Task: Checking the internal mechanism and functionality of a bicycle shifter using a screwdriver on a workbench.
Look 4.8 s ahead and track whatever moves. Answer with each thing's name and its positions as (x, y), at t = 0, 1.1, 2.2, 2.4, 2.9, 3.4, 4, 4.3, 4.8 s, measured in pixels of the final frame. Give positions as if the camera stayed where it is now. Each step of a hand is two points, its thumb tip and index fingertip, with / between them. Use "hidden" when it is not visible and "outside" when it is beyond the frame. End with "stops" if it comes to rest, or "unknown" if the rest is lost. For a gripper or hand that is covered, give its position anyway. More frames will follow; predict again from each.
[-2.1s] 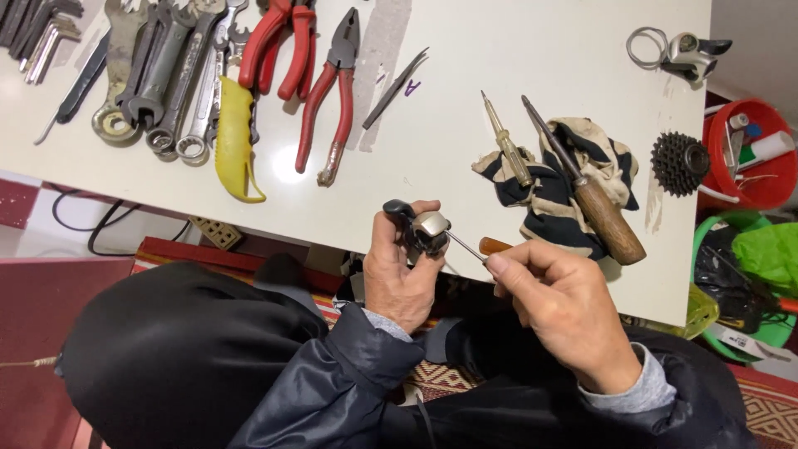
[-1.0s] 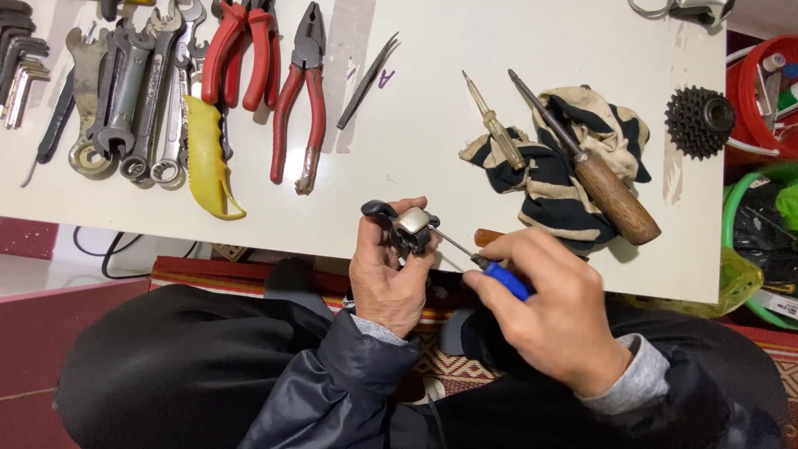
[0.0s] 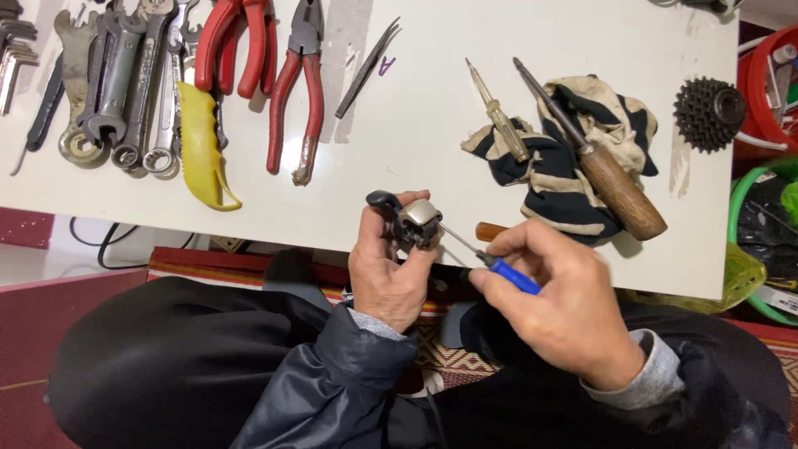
blue-handled screwdriver: (490, 262) (488, 252) (484, 235) (487, 231) (486, 233) (483, 237) stops
left hand: (434, 231)/(416, 201) (427, 222)/(357, 174) (430, 217)/(377, 183) stops
right hand: (477, 276)/(491, 259) (490, 256)/(496, 250) (500, 248)/(496, 233) (497, 244)/(501, 235) (496, 243)/(505, 236) (487, 246)/(493, 231) (486, 251)/(499, 244) (477, 254)/(497, 235) (481, 259)/(500, 234)

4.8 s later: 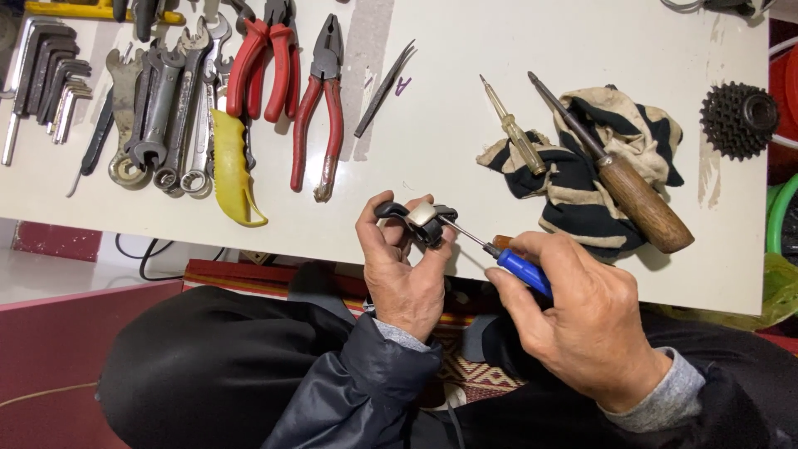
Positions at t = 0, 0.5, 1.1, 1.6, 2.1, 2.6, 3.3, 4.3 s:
right hand: (496, 271)/(515, 246) (506, 266)/(521, 255) (501, 269)/(512, 255) (505, 259)/(514, 250) (490, 270)/(507, 249) (495, 264)/(508, 254) (495, 258)/(501, 249) (486, 269)/(491, 261)

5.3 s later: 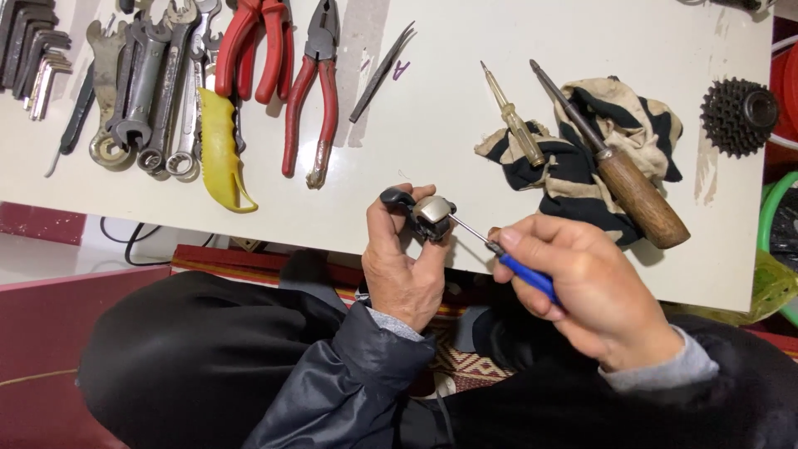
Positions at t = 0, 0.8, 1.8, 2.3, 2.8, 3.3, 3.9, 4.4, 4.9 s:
blue-handled screwdriver: (503, 256) (495, 252) (484, 250) (480, 243) (492, 253) (488, 249) (486, 244) (493, 251) (494, 269)
right hand: (505, 235)/(501, 251) (485, 263)/(487, 245) (497, 261)/(491, 257) (483, 256)/(488, 244) (484, 270)/(492, 251) (494, 260)/(500, 261) (492, 259)/(494, 247) (480, 262)/(487, 250) (493, 244)/(497, 271)

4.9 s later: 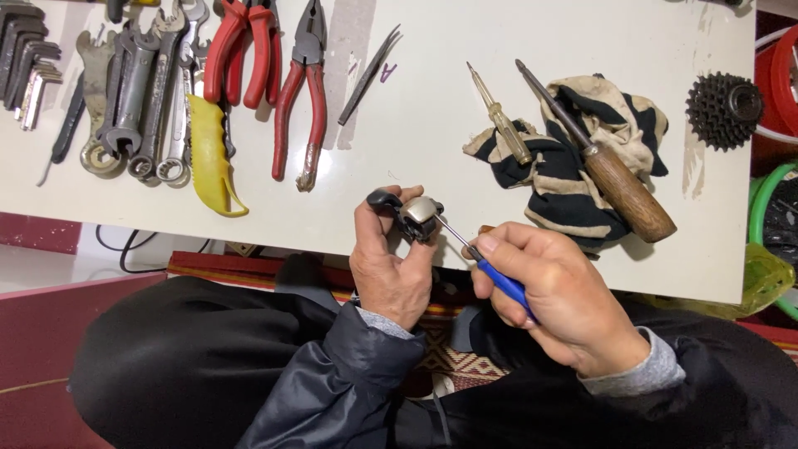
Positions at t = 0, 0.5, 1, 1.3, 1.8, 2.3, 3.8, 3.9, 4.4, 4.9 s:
black and silver bicycle shifter: (413, 213) (415, 215) (398, 207) (386, 201) (396, 205) (396, 204) (401, 218) stops
blue-handled screwdriver: (483, 263) (461, 239) (493, 251) (483, 245) (479, 249) (476, 250) (471, 253) (469, 249) (470, 247) (482, 258)
left hand: (433, 225)/(401, 196) (433, 226)/(401, 195) (430, 218)/(390, 190) (415, 216)/(382, 188) (428, 222)/(386, 182) (428, 221)/(390, 180) (430, 226)/(402, 201) stops
right hand: (482, 238)/(486, 266) (468, 262)/(466, 237) (477, 251)/(468, 240) (476, 252)/(471, 234) (475, 256)/(471, 239) (474, 258)/(468, 237) (470, 261)/(470, 248) (477, 259)/(472, 264) (470, 254)/(473, 246) (480, 246)/(492, 267)

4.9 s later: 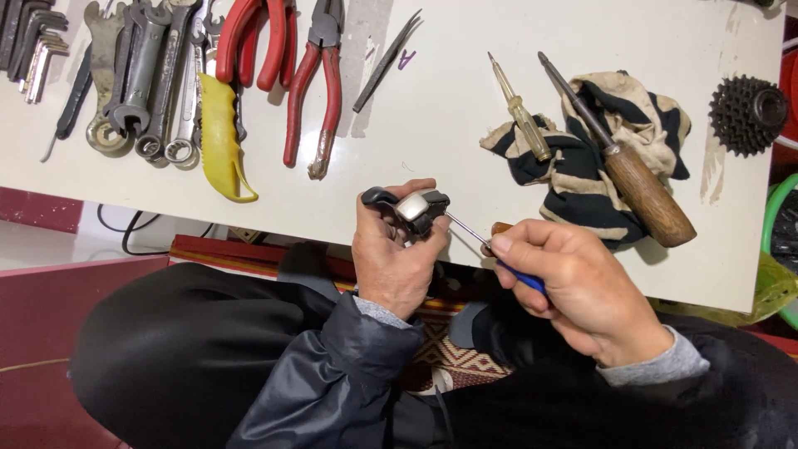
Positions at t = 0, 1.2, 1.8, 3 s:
blue-handled screwdriver: (497, 254) (481, 249) (474, 240) (487, 189)
left hand: (443, 220)/(415, 192) (443, 220)/(415, 196) (437, 217)/(410, 190) (359, 189)/(395, 183)
right hand: (496, 242)/(507, 264) (482, 258)/(486, 257) (478, 246)/(487, 266) (483, 199)/(498, 181)

